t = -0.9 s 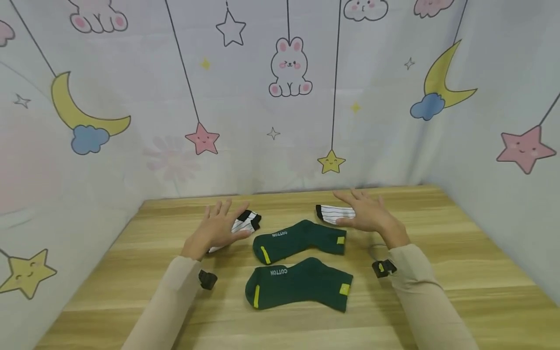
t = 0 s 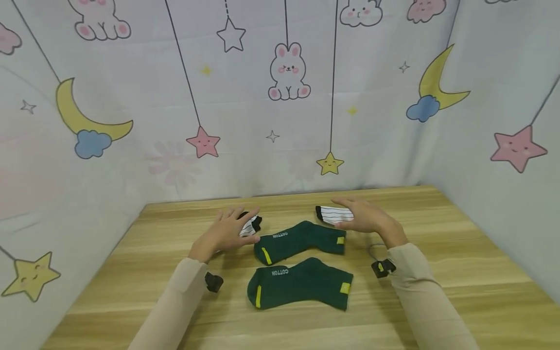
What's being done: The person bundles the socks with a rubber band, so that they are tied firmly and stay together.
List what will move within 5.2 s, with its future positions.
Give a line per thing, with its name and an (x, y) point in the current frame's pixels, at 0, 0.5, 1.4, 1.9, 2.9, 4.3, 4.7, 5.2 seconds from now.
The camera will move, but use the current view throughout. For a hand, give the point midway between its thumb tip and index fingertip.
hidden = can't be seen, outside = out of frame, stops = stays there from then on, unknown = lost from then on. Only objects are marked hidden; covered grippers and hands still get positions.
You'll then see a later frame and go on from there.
left hand: (255, 222) (257, 224) (264, 235) (267, 240) (264, 264) (262, 289) (261, 287) (258, 281)
right hand: (328, 212) (327, 217) (325, 237) (328, 247) (340, 263) (338, 272) stops

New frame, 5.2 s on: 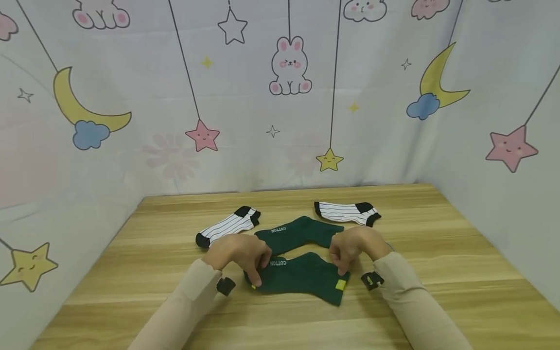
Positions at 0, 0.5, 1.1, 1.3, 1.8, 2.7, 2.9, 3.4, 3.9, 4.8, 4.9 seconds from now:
dark green sock with yellow marks: (299, 275) (301, 274) (302, 275) (302, 275) (304, 273) (304, 259) (304, 256) (300, 245) (299, 239) (294, 238) (293, 239)
left hand: (256, 275) (258, 276) (257, 266) (255, 266) (258, 267) (260, 258) (262, 251) (262, 240) (261, 234) (255, 234) (253, 235)
right hand: (336, 268) (340, 265) (340, 263) (340, 262) (342, 257) (340, 244) (341, 239) (337, 227) (334, 219) (328, 221) (326, 221)

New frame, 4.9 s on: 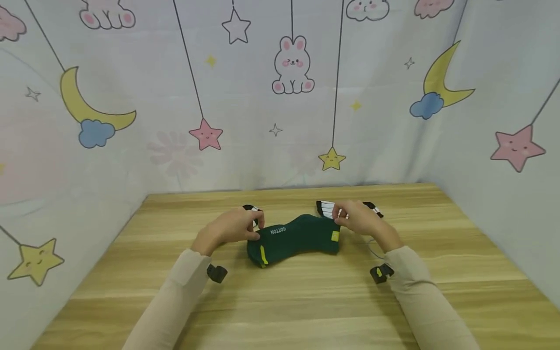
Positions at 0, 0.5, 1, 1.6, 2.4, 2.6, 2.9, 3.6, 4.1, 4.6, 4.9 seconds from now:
left hand: (256, 233) (256, 235) (257, 239) (257, 241) (252, 236) (249, 231) (239, 225) (214, 222) (206, 226) (202, 230) (197, 234)
right hand: (329, 219) (331, 222) (330, 229) (328, 229) (325, 221) (321, 217) (313, 213) (289, 202) (279, 208) (259, 217) (254, 220)

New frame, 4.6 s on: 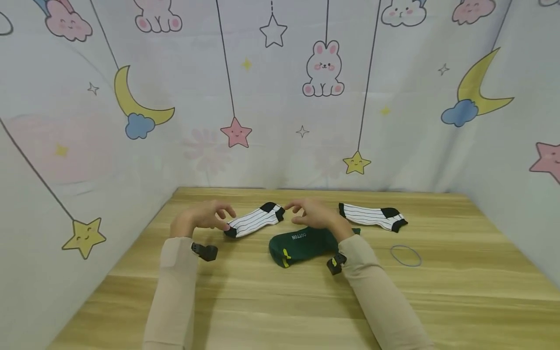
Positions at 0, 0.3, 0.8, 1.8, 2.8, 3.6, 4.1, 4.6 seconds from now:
white pinstriped sock with black heel and toe: (254, 221) (254, 221) (254, 221) (256, 228) (258, 230) (273, 215) (298, 212) (310, 209)
left hand: (229, 222) (224, 225) (221, 228) (228, 235) (229, 237) (247, 218) (267, 218) (273, 218)
right hand: (283, 214) (278, 216) (270, 218) (276, 225) (282, 226) (298, 205) (327, 204) (346, 202)

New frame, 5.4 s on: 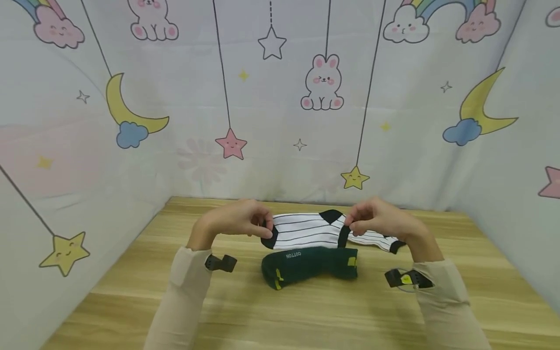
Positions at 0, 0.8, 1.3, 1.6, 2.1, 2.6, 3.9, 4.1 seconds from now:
white pinstriped sock with black heel and toe: (305, 230) (326, 241) (325, 244) (325, 246) (326, 254) (326, 256) (320, 257) (318, 257)
left hand: (265, 235) (286, 246) (284, 248) (286, 252) (288, 257) (288, 259) (286, 260) (283, 262)
right hand: (344, 226) (365, 235) (364, 239) (364, 239) (360, 241) (360, 245) (353, 250) (353, 251)

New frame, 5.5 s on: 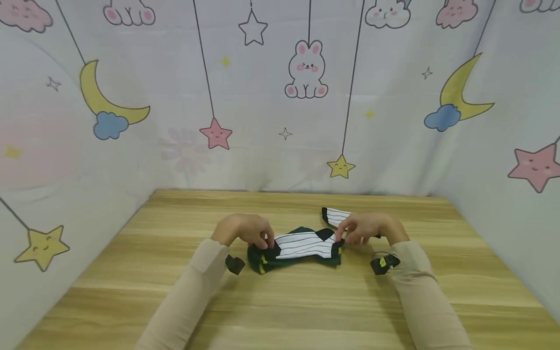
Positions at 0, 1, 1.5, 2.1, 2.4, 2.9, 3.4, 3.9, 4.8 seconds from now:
white pinstriped sock with black heel and toe: (339, 217) (339, 217) (339, 217) (339, 217) (339, 217) (358, 218) (342, 216) (318, 207) (301, 211)
left hand: (264, 246) (301, 231) (321, 221) (326, 218) (327, 220) (322, 223) (316, 221) (305, 210) (281, 217)
right hand: (337, 241) (354, 218) (363, 208) (368, 207) (373, 211) (376, 225) (370, 223) (359, 211) (341, 209)

